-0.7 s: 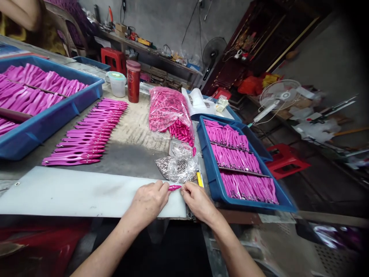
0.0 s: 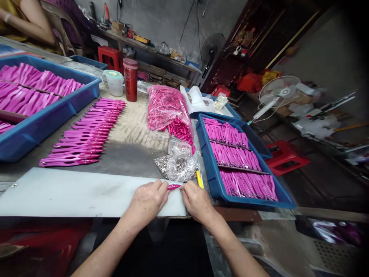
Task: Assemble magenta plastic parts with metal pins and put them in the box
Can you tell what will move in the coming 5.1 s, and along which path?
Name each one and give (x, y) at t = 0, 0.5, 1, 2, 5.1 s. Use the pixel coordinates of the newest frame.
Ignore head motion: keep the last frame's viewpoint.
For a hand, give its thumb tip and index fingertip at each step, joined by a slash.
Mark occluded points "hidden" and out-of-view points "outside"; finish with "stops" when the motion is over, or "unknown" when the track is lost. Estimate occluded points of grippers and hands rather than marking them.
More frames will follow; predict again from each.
left hand: (167, 189)/(165, 191) (167, 190)/(165, 193) (166, 191)/(164, 195) (168, 190)/(165, 194) outside
right hand: (184, 189)/(182, 194) (179, 188)/(179, 196) (176, 186)/(177, 195) (172, 185)/(172, 193) unknown

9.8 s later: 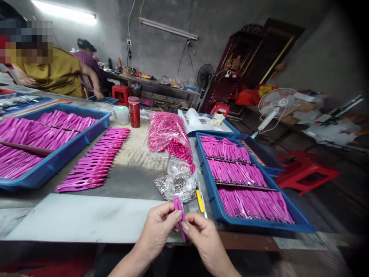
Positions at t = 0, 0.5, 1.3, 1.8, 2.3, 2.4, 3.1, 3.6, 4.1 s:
magenta plastic handle piece: (178, 215) (179, 215) (177, 218) (175, 211) (175, 204) (175, 200) (175, 189) (175, 190) (169, 191)
magenta plastic lever piece: (182, 215) (182, 217) (179, 222) (178, 214) (177, 207) (177, 203) (176, 189) (176, 190) (170, 195)
left hand: (187, 212)/(184, 219) (186, 213)/(184, 220) (183, 210)/(179, 222) (182, 204)/(177, 213) (180, 200)/(177, 209) (179, 197)/(176, 206) (175, 193)/(173, 201) (176, 194)/(173, 202) (173, 188)/(170, 196)
right hand: (181, 223)/(181, 231) (180, 223)/(181, 233) (176, 222)/(178, 232) (176, 216)/(179, 223) (176, 210)/(178, 219) (175, 205)/(176, 214) (174, 199)/(169, 201) stops

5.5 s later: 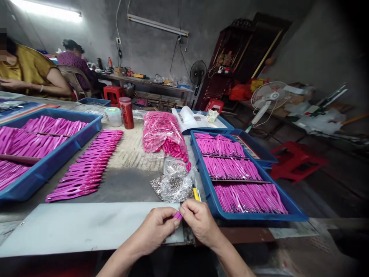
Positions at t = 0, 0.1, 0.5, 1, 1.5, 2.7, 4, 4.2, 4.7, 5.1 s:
magenta plastic handle piece: (178, 217) (178, 211) (176, 204) (167, 197) (168, 197) (170, 210) (173, 220) (173, 223) (173, 224) (174, 227)
magenta plastic lever piece: (179, 218) (179, 212) (176, 205) (168, 198) (168, 197) (171, 211) (174, 221) (173, 224) hidden hidden
glossy pink plastic tip: hidden hidden hidden hidden hidden (180, 205) (183, 219) (180, 222) (181, 223) (180, 227)
left hand: (182, 218)/(176, 230) (181, 213)/(180, 223) (174, 207)/(176, 206) (165, 199)/(167, 198) (164, 198)/(167, 198) (167, 214)/(170, 210) (170, 224)/(172, 221) (171, 226)/(173, 224) (173, 229)/(174, 226) (174, 231)/(172, 234)
right hand: (181, 207)/(189, 220) (182, 203)/(189, 216) (178, 197)/(185, 212) (170, 153)/(166, 154) (164, 152)/(163, 153) (181, 208)/(178, 206) (184, 220)/(178, 220) (183, 224)/(175, 222) (182, 226)/(175, 223) (180, 229)/(173, 226)

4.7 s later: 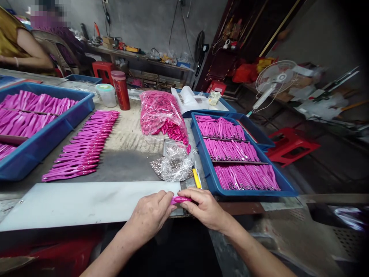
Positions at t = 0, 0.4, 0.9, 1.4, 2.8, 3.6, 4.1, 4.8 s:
magenta plastic handle piece: (174, 201) (174, 203) (175, 200) (175, 199) (166, 192) stops
glossy pink plastic tip: (181, 199) (180, 203) (180, 200) (179, 199) (172, 192) (171, 192) (171, 192) (168, 193)
left hand: (173, 205)/(174, 202) (174, 206)/(172, 209) (174, 204)/(174, 203) (173, 203)/(172, 202) (164, 194)/(163, 197) stops
right hand: (182, 202)/(175, 199) (180, 205)/(173, 203) (181, 201)/(174, 199) (180, 200)/(173, 199) (178, 164)/(177, 168) (177, 164)/(177, 168) (176, 164)/(176, 167) (169, 186)/(168, 192)

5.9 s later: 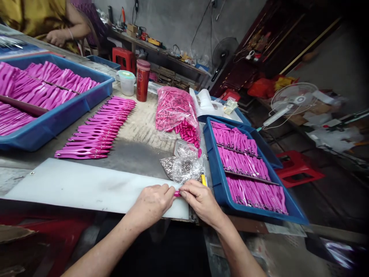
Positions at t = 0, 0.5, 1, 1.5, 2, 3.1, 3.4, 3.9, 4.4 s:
right hand: (182, 191)/(178, 196) (181, 189)/(179, 199) (180, 189)/(178, 199) (184, 181)/(180, 186) (185, 167)/(184, 171) (189, 188)/(190, 195) (189, 189)/(187, 195) (189, 191)/(186, 196) (192, 190)/(193, 199)

